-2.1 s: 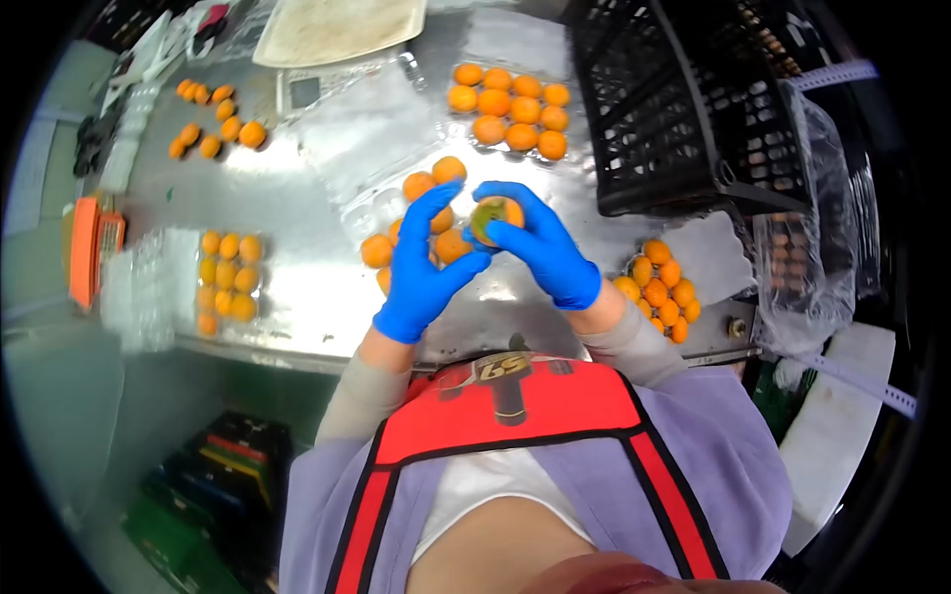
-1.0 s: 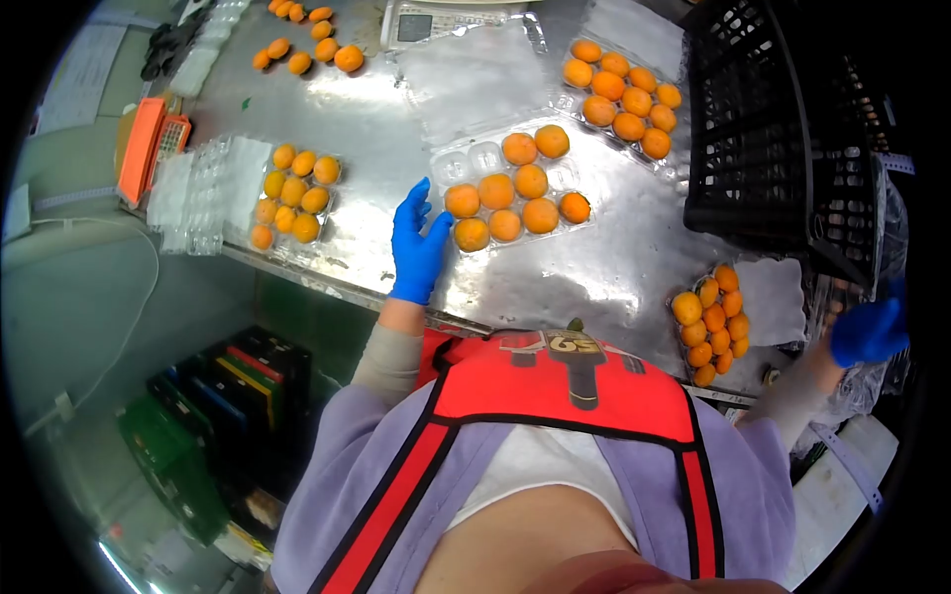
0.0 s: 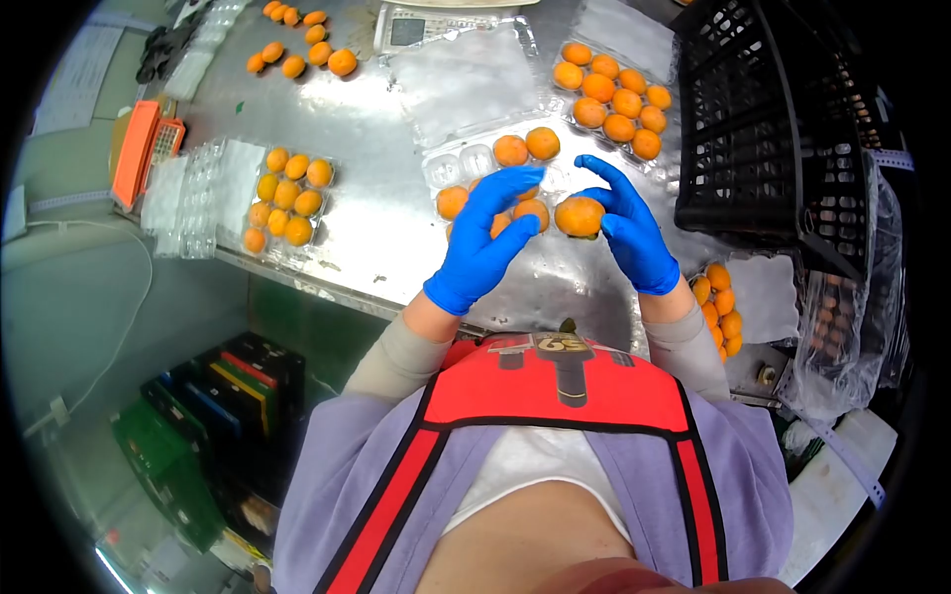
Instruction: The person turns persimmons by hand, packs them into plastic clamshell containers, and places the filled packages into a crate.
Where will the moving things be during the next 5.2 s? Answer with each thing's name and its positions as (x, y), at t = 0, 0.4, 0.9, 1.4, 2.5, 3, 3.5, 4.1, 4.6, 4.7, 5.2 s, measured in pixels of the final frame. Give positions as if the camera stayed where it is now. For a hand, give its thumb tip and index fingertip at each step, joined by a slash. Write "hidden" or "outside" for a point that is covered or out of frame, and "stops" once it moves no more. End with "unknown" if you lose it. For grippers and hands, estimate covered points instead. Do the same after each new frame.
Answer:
orange persimmon: (580, 217) (569, 228) (554, 216) (548, 196) (553, 196) (546, 194) (553, 192) (554, 193) (561, 193) (562, 195) (550, 195)
left hand: (534, 223)/(526, 170) (571, 265)/(587, 204) (568, 249)/(560, 172) (557, 230)/(540, 168) (560, 229)/(552, 170) (552, 216)/(537, 173) (560, 213)/(540, 164) (557, 220)/(550, 150) (556, 229)/(545, 156) (557, 231)/(547, 162) (558, 226)/(545, 154)
right hand: (601, 218)/(585, 162) (591, 199)/(553, 170) (575, 207)/(550, 181) (578, 205)/(576, 162) (583, 186)/(546, 206) (577, 197)/(541, 209) (578, 198)/(551, 176) (560, 209)/(550, 169) (561, 228)/(585, 152) (559, 231)/(585, 154) (555, 224)/(572, 170)

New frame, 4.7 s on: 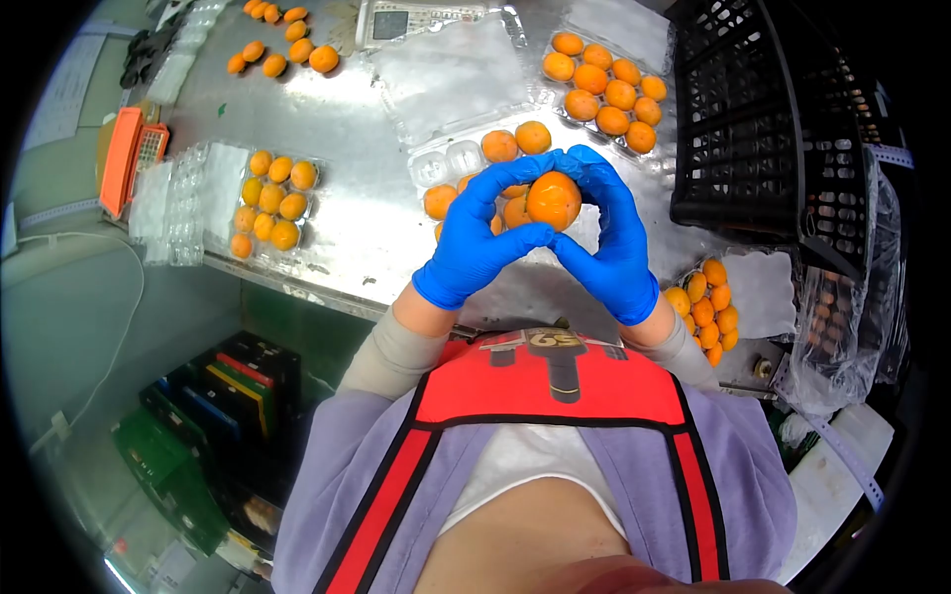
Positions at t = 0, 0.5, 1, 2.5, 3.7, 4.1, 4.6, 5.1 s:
orange persimmon: (553, 200) (538, 202) (540, 207) (513, 201) (535, 203) (527, 204) (500, 181) (325, 108)
left hand: (548, 238)/(537, 164) (549, 232)/(535, 156) (545, 242)/(541, 165) (492, 174)/(520, 165) (556, 240)/(534, 166) (548, 231)/(531, 163) (497, 185)/(522, 166) (345, 106)/(318, 104)
right hand: (551, 236)/(578, 156) (547, 229)/(564, 175) (543, 234)/(551, 180) (535, 215)/(529, 176) (567, 169)/(548, 169) (554, 187)/(542, 175) (574, 166)/(554, 168) (572, 176)/(550, 175)

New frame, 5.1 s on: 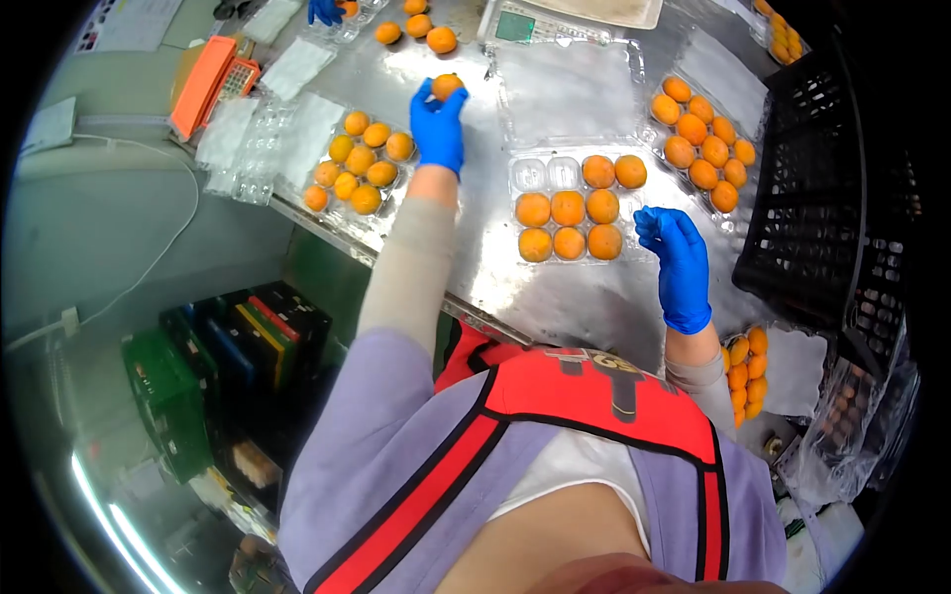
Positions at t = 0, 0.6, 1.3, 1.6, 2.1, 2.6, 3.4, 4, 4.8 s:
orange persimmon: (447, 89) (417, 78) stops
orange persimmon: (605, 242) (605, 242) (609, 244) (624, 253) (644, 260) (621, 227) (679, 265) (645, 227) (556, 163)
left hand: (460, 92)/(431, 83) (433, 80)/(395, 74) (575, 259)/(572, 222) (610, 289)/(605, 218) (639, 296)/(634, 216) (614, 235)/(618, 203) (638, 304)/(639, 218) (627, 249)/(630, 197) (571, 188)/(542, 136)
right hand: (667, 221)/(647, 214) (667, 227)/(654, 219) (613, 260)/(621, 223) (624, 277)/(639, 222) (651, 281)/(637, 230) (642, 263)/(650, 218) (702, 288)/(655, 209) (693, 239)/(659, 210) (672, 222)/(667, 198)

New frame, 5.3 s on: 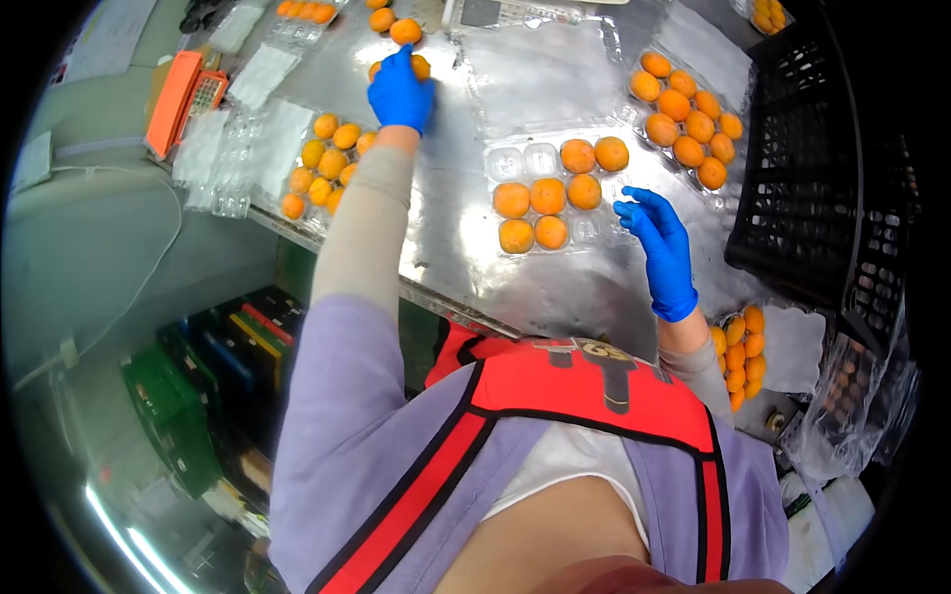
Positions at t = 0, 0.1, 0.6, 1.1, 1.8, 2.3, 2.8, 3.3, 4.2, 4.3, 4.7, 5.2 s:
orange persimmon: (418, 68) (416, 62) (441, 69) stops
orange persimmon: (551, 232) (551, 232) (551, 232) (551, 232) (610, 229) (600, 228) (609, 238) (605, 237) (622, 239) (616, 234) (664, 196) (660, 143)
left hand: (427, 76)/(410, 47) (417, 71)/(406, 45) (516, 138)/(497, 95) (553, 247)/(567, 211) (599, 269)/(589, 182) (601, 267)/(600, 186) (606, 283)/(601, 192) (599, 240)/(606, 206) (617, 268)/(628, 216) (614, 260)/(626, 212) (585, 237)/(588, 180) (535, 235)/(536, 195)
right hand: (636, 214)/(629, 192) (636, 218)/(631, 198) (620, 227)/(618, 207) (614, 241)/(612, 219) (612, 256)/(637, 193) (621, 273)/(664, 187) (616, 264)/(638, 182) (601, 269)/(644, 188) (647, 244)/(630, 188) (636, 238)/(622, 188) (660, 208)/(662, 176) (650, 141)/(652, 127)

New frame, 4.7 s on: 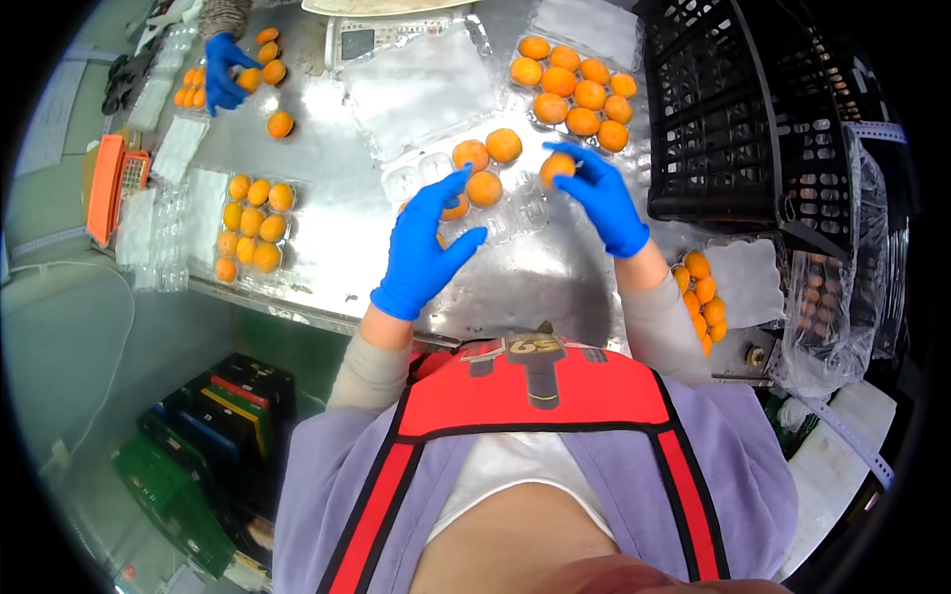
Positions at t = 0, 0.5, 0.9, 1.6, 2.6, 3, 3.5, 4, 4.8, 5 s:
orange persimmon: (557, 171) (546, 122) (586, 201) (517, 103) (513, 166) (511, 172) (416, 84) (392, 37) hidden hidden
yellow-orange persimmon: (440, 241) (440, 241) (432, 250) (449, 291) (443, 300) (443, 300) (443, 300) (443, 300) (443, 300) (434, 301)
partly filled clear plastic clamshell: (450, 172) (450, 172) (449, 175) (438, 210) (429, 221) stops
clear clamshell full of persimmons: (576, 79) (576, 79) (576, 79) (574, 76) (578, 137) (583, 127) (497, 15) (401, 2) (391, 4) (391, 4)
left hand: (480, 232)/(468, 177) (441, 243)/(431, 205) (431, 235)/(409, 198) (434, 277)/(413, 249) (535, 101)/(515, 101) (529, 94)/(518, 84) outside (321, 11)/(349, 12) (341, 236)/(326, 218) (388, 272)/(371, 249)
right hand: (555, 184)/(551, 152) (536, 123)/(534, 109) (579, 200)/(581, 176) (570, 139)/(579, 108) (632, 220)/(618, 198) (646, 228)/(640, 198) (625, 76)/(605, 51) outside (534, 211)/(529, 195) (535, 230)/(531, 211)

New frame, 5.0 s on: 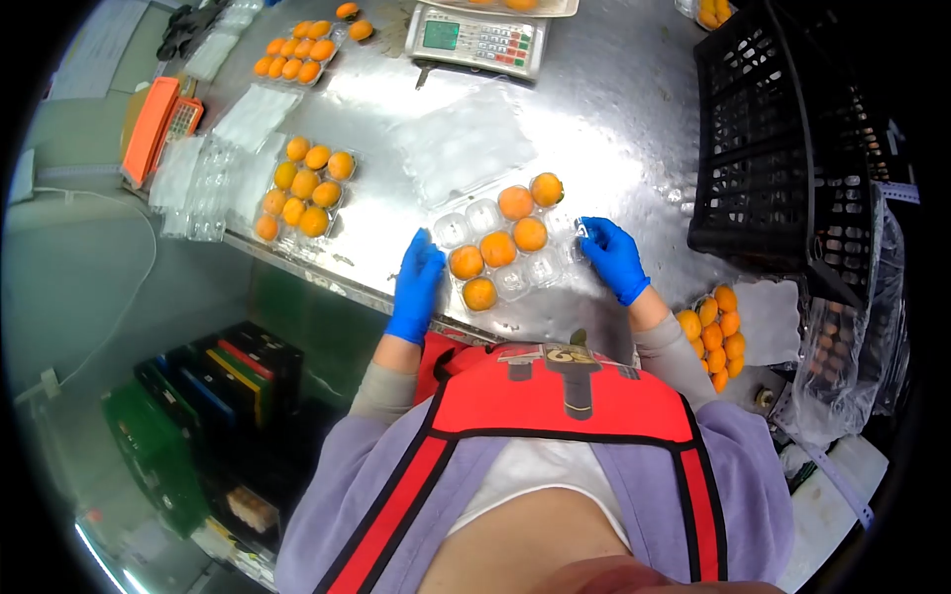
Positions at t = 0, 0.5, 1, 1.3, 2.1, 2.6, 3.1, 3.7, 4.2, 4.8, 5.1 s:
yellow-orange persimmon: (478, 294) (528, 247) (528, 221) (530, 222) (536, 225) (549, 236) (346, 193) (282, 236) (285, 235) (286, 232) (291, 217)
partly filled clear plastic clamshell: (490, 217) (587, 196) (586, 172) stops
left hand: (439, 257)/(423, 234) (498, 186)/(499, 178) (523, 234)/(510, 193) (536, 241)/(525, 202) (511, 217)/(530, 212) (548, 266)/(539, 199) (370, 201)/(333, 183) (295, 240)/(266, 219) (299, 239)/(272, 230) (285, 236)/(270, 224) (296, 221)/(280, 203)
right hand: (584, 242)/(582, 224) (635, 271)/(639, 260) (638, 225)/(651, 201) (622, 222)/(632, 200) (541, 247)/(545, 195) (563, 255)/(549, 186) (568, 235)/(562, 196) (585, 248)/(576, 217) (586, 249)/(576, 224) (608, 241)/(600, 223) (626, 236)/(616, 216)

